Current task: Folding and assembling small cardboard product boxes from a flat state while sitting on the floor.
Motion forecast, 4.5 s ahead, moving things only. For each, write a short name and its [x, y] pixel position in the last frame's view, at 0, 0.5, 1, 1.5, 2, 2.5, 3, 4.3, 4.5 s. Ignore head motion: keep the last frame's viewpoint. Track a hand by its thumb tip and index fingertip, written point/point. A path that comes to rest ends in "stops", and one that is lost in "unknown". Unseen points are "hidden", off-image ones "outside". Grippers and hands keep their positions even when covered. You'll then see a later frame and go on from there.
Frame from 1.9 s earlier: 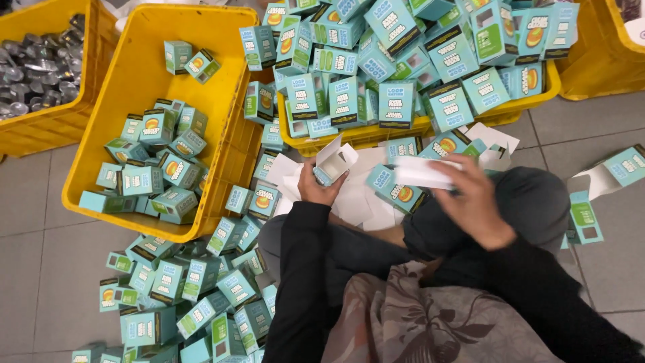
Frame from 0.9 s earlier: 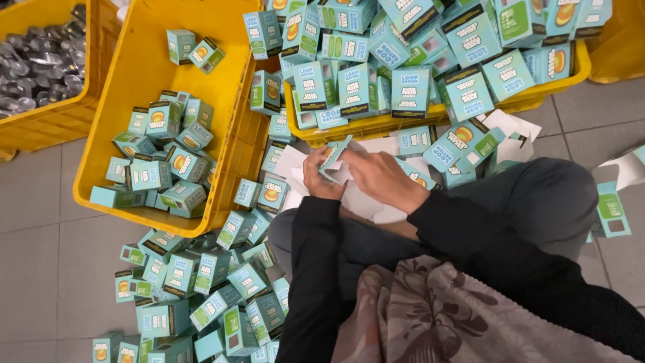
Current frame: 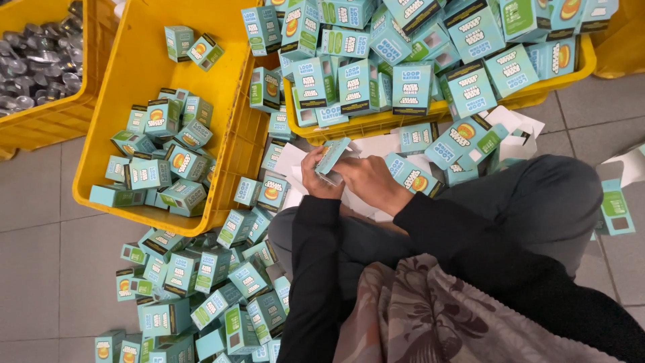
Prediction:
teal cardboard product box: [332, 161] [332, 163] [329, 163] [329, 163] [337, 163] [387, 206] [401, 227] [397, 205] [394, 203]
white cardboard insert: [339, 157] [334, 162] [329, 166] [328, 168] [338, 167] hidden hidden hidden hidden
left hand: [340, 156]/[323, 159] [343, 156]/[325, 159] [340, 157]/[320, 156] [338, 157]/[321, 157] [360, 171]/[337, 161] [397, 216]/[344, 188] [402, 228]/[383, 201] [431, 217]/[343, 184] [427, 215]/[337, 182]
right hand: [342, 166]/[333, 172] [337, 166]/[329, 170] [330, 164]/[333, 162] [332, 162]/[333, 167] [354, 175]/[343, 166] [404, 211]/[402, 172] [409, 225]/[418, 183] [412, 186]/[399, 179] [397, 210]/[392, 180]

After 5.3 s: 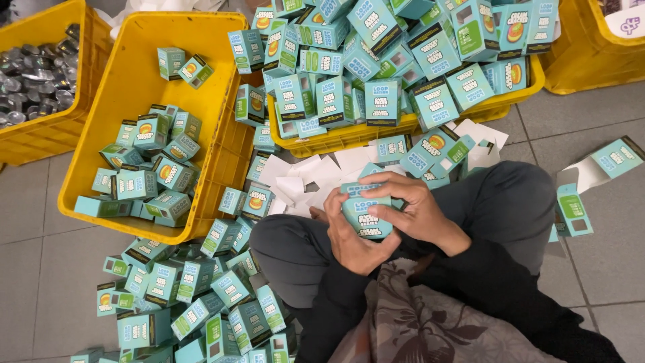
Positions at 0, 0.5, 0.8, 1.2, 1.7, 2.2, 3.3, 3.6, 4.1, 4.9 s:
teal cardboard product box: [367, 210] [235, 171] [131, 145] [127, 128] stops
teal cardboard product box: [373, 171] [373, 171] [373, 171] [378, 180] [385, 184] [316, 186] [291, 181] [300, 184] [315, 188] [402, 200]
white cardboard insert: hidden hidden hidden hidden hidden [376, 196] [359, 187] [359, 195] [367, 196] [440, 171]
left hand: [396, 221]/[340, 188] [259, 172]/[202, 163] [126, 156]/[73, 179] [335, 178]/[321, 163] [363, 192]/[329, 176] [311, 175]/[281, 184] [275, 176]/[270, 184] [286, 171]/[278, 181] [297, 172]/[277, 175] [379, 180]/[349, 156]
right hand: [369, 210]/[363, 196] [394, 228]/[394, 206] [399, 226]/[394, 206] [382, 199]/[384, 170] [375, 195]/[384, 174] [375, 195]/[374, 188] [355, 194]/[361, 179] [360, 198]/[360, 193] [368, 203]/[367, 187] [454, 162]/[450, 149]

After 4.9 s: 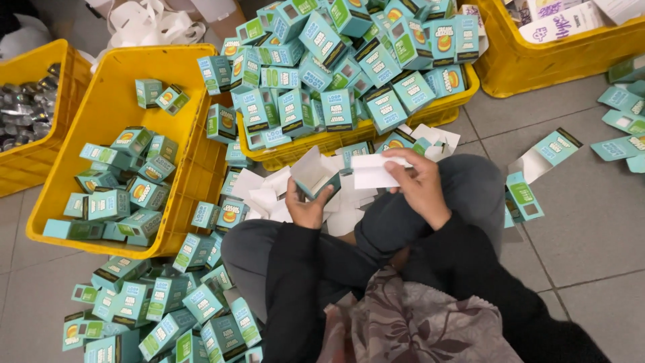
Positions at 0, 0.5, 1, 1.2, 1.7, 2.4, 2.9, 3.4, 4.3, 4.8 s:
teal cardboard product box: [315, 178] [307, 162] [308, 162] [314, 163] [314, 165] [312, 166] [306, 166] [314, 175] [310, 175] [307, 171]
white cardboard insert: [377, 171] [326, 140] [321, 149] [325, 161] [319, 168] [311, 169] [306, 169] hidden hidden hidden
left hand: [336, 189]/[308, 169] [323, 170]/[299, 147] [323, 171]/[304, 150] [321, 172]/[311, 154] [320, 173]/[312, 158] [321, 173]/[310, 160] [322, 175]/[299, 157] [324, 179]/[289, 165] [323, 182]/[291, 168] [320, 176]/[291, 166]
right hand: [388, 163]/[383, 153] [336, 152]/[328, 125] [330, 155]/[319, 145] [328, 163]/[319, 154] [320, 158]/[325, 163] [316, 170]/[322, 177] [321, 168]/[314, 161] [323, 156]/[323, 137] [316, 163]/[316, 173] [315, 169]/[319, 179]

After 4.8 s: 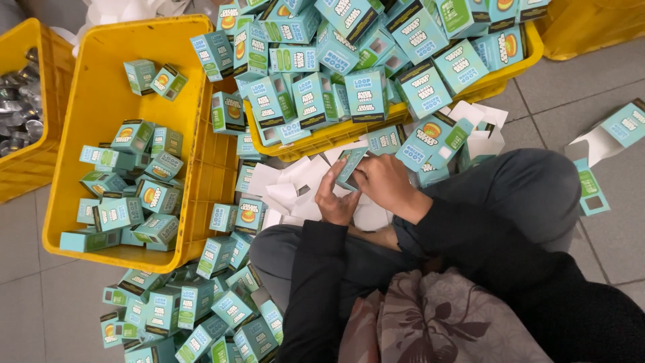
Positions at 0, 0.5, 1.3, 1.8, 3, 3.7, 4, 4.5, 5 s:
teal cardboard product box: [349, 171] [348, 169] [348, 167] [360, 183] [359, 179] [363, 179] [360, 180] [354, 181] [357, 177]
left hand: [363, 175]/[331, 169] [360, 173]/[331, 167] [361, 175]/[312, 157] [354, 171]/[335, 157] [385, 193]/[329, 152] [379, 197]/[333, 153] [379, 195]/[331, 153] [379, 188]/[321, 156] [380, 184]/[342, 155]
right hand: [357, 168]/[363, 179] [356, 174]/[351, 175] [370, 163]/[359, 138] [365, 172]/[361, 142] [363, 181]/[364, 168] [366, 171]/[359, 159] [367, 170]/[355, 163] [366, 177]/[353, 158] [362, 178]/[358, 151]

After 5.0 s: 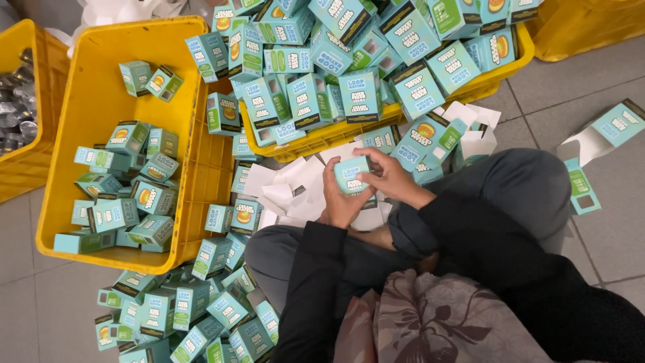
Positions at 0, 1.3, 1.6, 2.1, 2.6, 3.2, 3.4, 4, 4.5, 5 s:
teal cardboard product box: [353, 176] [176, 161] [107, 172] [119, 174] stops
teal cardboard product box: [379, 140] [379, 140] [379, 140] [379, 140] [347, 169] [301, 153] [302, 155] [303, 154] [306, 156] [326, 158]
white cardboard insert: hidden hidden hidden hidden hidden [342, 181] [342, 181] [345, 181] [345, 178] [388, 124]
left hand: [376, 184]/[338, 155] [187, 153]/[132, 168] [73, 177]/[30, 206] [328, 162]/[316, 148] [376, 189]/[345, 156] [324, 162]/[298, 154] [326, 162]/[299, 152] [329, 164]/[300, 152] [331, 168]/[305, 152] [340, 175]/[321, 151]
right hand: [358, 178]/[353, 151] [375, 187]/[370, 172] [377, 187]/[370, 176] [370, 158]/[357, 152] [353, 161]/[348, 157] [350, 199]/[342, 168] [351, 199]/[344, 166] [356, 181]/[353, 178] [354, 185]/[350, 173] [399, 133]/[385, 114]

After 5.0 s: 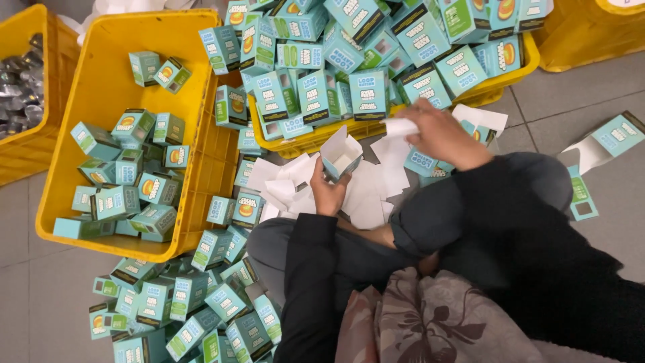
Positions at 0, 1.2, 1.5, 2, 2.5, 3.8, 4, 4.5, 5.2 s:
teal cardboard product box: [341, 157] [355, 161] [360, 166] [367, 169] [366, 168] [347, 165] [355, 164] [365, 170] [372, 184]
white cardboard insert: [400, 127] [365, 167] [366, 175] hidden hidden [350, 169] [357, 167] hidden hidden
left hand: [349, 176]/[331, 152] [355, 177]/[348, 153] [357, 177]/[354, 155] [363, 180]/[362, 157] [369, 177]/[361, 157] [368, 179]/[343, 159] [372, 182]/[348, 161] [364, 173]/[330, 149] [369, 172]/[361, 165]
right hand: [411, 137]/[397, 117] [368, 178]/[358, 157] [368, 175]/[358, 177] [368, 178]/[362, 186] [366, 178]/[364, 187] [374, 162]/[360, 154] [389, 143]/[382, 135] [372, 170]/[371, 134] [372, 169]/[375, 163]

